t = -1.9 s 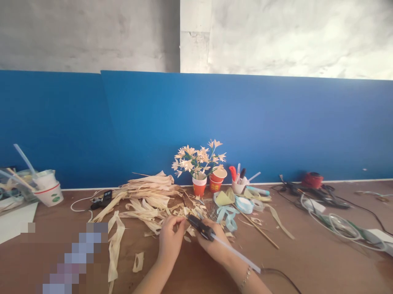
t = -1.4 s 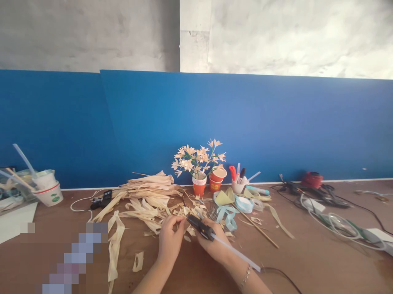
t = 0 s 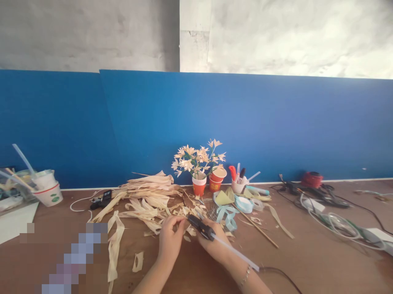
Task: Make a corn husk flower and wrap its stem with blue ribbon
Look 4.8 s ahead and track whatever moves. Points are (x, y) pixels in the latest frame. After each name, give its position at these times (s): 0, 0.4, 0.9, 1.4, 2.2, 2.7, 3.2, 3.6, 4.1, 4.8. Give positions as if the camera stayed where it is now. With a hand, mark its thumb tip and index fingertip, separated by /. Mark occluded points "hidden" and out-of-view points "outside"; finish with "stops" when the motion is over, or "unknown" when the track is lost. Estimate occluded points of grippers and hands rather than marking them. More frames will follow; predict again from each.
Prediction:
black hot glue gun: (202, 228) (203, 229) (220, 215) (252, 229) (257, 233) stops
small unfinished corn husk flower: (185, 217) (184, 217) (184, 215) (184, 213) (181, 213) (184, 215) (190, 221) (191, 221) stops
small corn husk petal: hidden (187, 238) (187, 238) (187, 238) (192, 223) (194, 214) (192, 219) hidden hidden hidden
left hand: (183, 220)/(186, 221) (183, 219)/(185, 222) (182, 218)/(184, 220) (183, 218)/(184, 220) (179, 217)/(182, 219) (182, 219)/(185, 221) (187, 223)/(190, 226) (187, 225)/(191, 228) stops
right hand: (200, 233)/(202, 236) (198, 233)/(200, 237) (212, 224)/(213, 225) (263, 239)/(260, 232) (188, 233)/(186, 233) (194, 220)/(191, 216) (194, 217)/(196, 220) stops

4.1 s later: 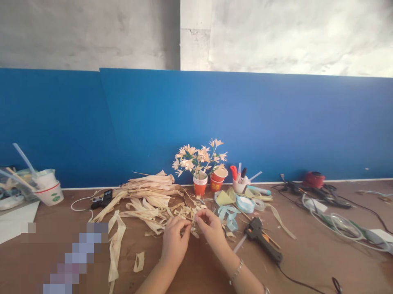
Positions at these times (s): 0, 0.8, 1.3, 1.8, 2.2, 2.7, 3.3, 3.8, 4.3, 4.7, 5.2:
black hot glue gun: (259, 233) (259, 233) (259, 233) (255, 219) (253, 209) (213, 208) (212, 210) (202, 228) stops
small unfinished corn husk flower: (192, 221) (194, 223) (191, 219) (188, 214) (189, 213) (194, 221) (194, 224) (185, 215) stops
left hand: (188, 225)/(192, 227) (189, 226)/(193, 229) (189, 223)/(191, 227) (187, 217)/(189, 220) (188, 218)/(190, 220) (193, 223)/(195, 227) (192, 226)/(193, 230) (183, 217)/(183, 222) stops
right hand: (196, 217)/(197, 219) (197, 217)/(198, 219) (203, 210)/(203, 214) unknown

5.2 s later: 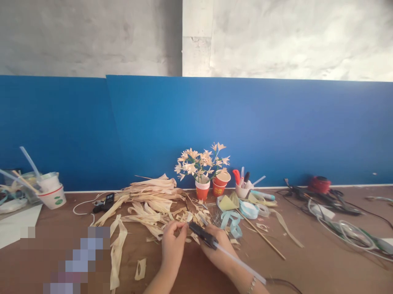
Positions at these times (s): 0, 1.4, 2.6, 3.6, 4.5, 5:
black hot glue gun: (204, 235) (205, 235) hidden (265, 243) stops
small unfinished corn husk flower: (189, 220) (188, 219) (179, 215) (183, 218) (188, 221) (189, 220)
small corn husk petal: hidden (188, 240) (188, 240) (189, 224) (189, 219) hidden
left hand: (187, 223)/(187, 229) (185, 223)/(186, 228) (178, 218)/(179, 221) (182, 220)/(182, 224) (186, 224)/(187, 229) (187, 225)/(187, 230)
right hand: (202, 239)/(204, 247) (204, 239)/(206, 246) (243, 233)/(240, 233) (193, 228)/(191, 228) (191, 220)/(192, 222) (193, 221)/(192, 224)

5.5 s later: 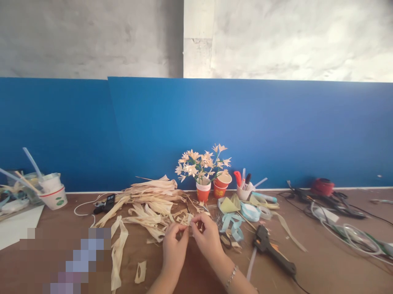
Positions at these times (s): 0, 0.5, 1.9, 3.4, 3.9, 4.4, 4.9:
black hot glue gun: (267, 247) (267, 247) (246, 212) (203, 240) (203, 240) (203, 240) (209, 241)
right hand: (194, 223)/(192, 226) (200, 215)/(198, 215) (243, 221)/(241, 218) (209, 244)/(208, 245) (208, 245)/(207, 245) (208, 244)/(207, 245) (209, 243)/(211, 247)

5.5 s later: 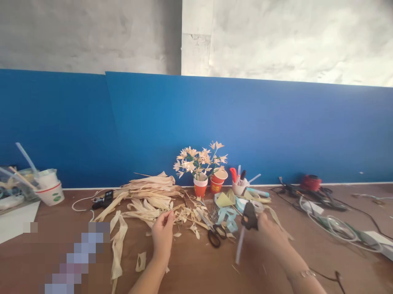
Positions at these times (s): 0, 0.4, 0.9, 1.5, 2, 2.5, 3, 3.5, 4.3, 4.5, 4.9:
black hot glue gun: (250, 217) (258, 235) stops
small unfinished corn husk flower: (174, 210) (173, 208) (173, 208) (183, 215) (183, 213) (183, 213) (186, 213) (183, 212) (184, 211) (184, 211) (186, 214)
small corn husk petal: (177, 234) (177, 234) (181, 229) (185, 223) (185, 225) (185, 223) (187, 222) stops
left hand: (173, 212)/(174, 213) (173, 212)/(174, 212) (174, 212)/(175, 212) (182, 217)/(184, 220) (182, 216)/(184, 219) (183, 216)/(184, 220) (185, 216)/(186, 220) (183, 215)/(184, 219) (184, 213)/(185, 218) (185, 214)/(186, 219) (187, 217)/(188, 222)
right hand: (252, 228)/(254, 224) (229, 228)/(224, 229) (183, 232)/(181, 232) (189, 228)/(190, 229) (190, 231)/(186, 225) (190, 225)/(186, 227) (186, 221)/(189, 228) (188, 218)/(190, 225) (191, 216)/(189, 218) (191, 224)/(188, 219) (191, 222)/(189, 225)

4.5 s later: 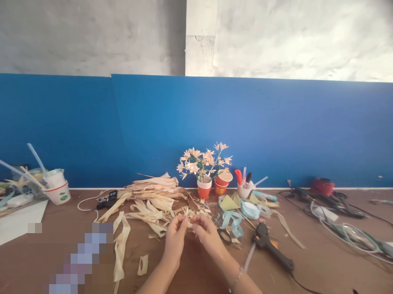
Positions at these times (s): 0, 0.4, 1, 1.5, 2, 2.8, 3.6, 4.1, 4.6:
small unfinished corn husk flower: (187, 214) (190, 216) (191, 218) (193, 221) stops
left hand: (189, 217)/(189, 222) (190, 220)/(191, 225) (190, 224)/(192, 228) (191, 226)/(194, 231) (191, 227)/(194, 230) (191, 224)/(194, 226) (192, 227)/(192, 218) (192, 226)/(191, 222) (192, 227)/(193, 225)
right hand: (194, 227)/(192, 222) (194, 225)/(192, 229) (199, 222)/(196, 224) (199, 222)/(196, 225) (199, 222)/(196, 224) (203, 213)/(203, 224) (198, 222)/(201, 229) stops

